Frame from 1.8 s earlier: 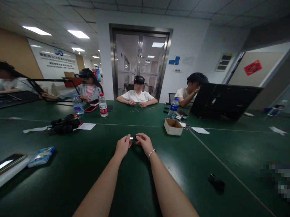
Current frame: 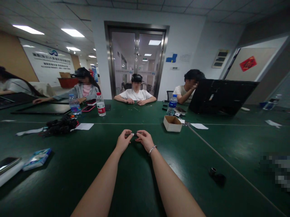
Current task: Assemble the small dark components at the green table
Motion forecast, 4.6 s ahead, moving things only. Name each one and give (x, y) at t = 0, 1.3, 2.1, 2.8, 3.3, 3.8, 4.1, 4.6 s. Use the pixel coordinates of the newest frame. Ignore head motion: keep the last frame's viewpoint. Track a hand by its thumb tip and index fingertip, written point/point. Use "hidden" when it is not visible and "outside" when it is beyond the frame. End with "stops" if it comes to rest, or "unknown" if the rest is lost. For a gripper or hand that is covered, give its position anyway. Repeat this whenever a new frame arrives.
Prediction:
small black component with silver tip: (135, 136) (131, 151) (126, 167) (132, 163) (130, 163) (132, 163) (137, 161) (139, 158)
left hand: (132, 134)/(131, 133) (128, 150)/(129, 144) (126, 162)/(126, 157) (127, 162)/(128, 167) (126, 159)/(127, 164) (129, 159)/(129, 163) (134, 152)/(134, 159) (135, 153)/(137, 156)
right hand: (136, 134)/(138, 132) (133, 151)/(136, 150) (128, 169)/(131, 166) (132, 166)/(135, 158) (133, 164)/(135, 156) (135, 162)/(137, 155) (139, 159)/(141, 154) (142, 156)/(144, 151)

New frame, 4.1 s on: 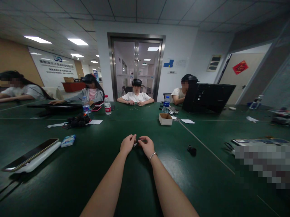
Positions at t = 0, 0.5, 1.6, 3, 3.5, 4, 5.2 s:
left hand: (136, 136)/(136, 142) (136, 136)/(137, 140) (136, 137)/(136, 139) (133, 134)/(132, 141) (134, 134)/(132, 140) (136, 135)/(136, 133) (132, 133)/(135, 133)

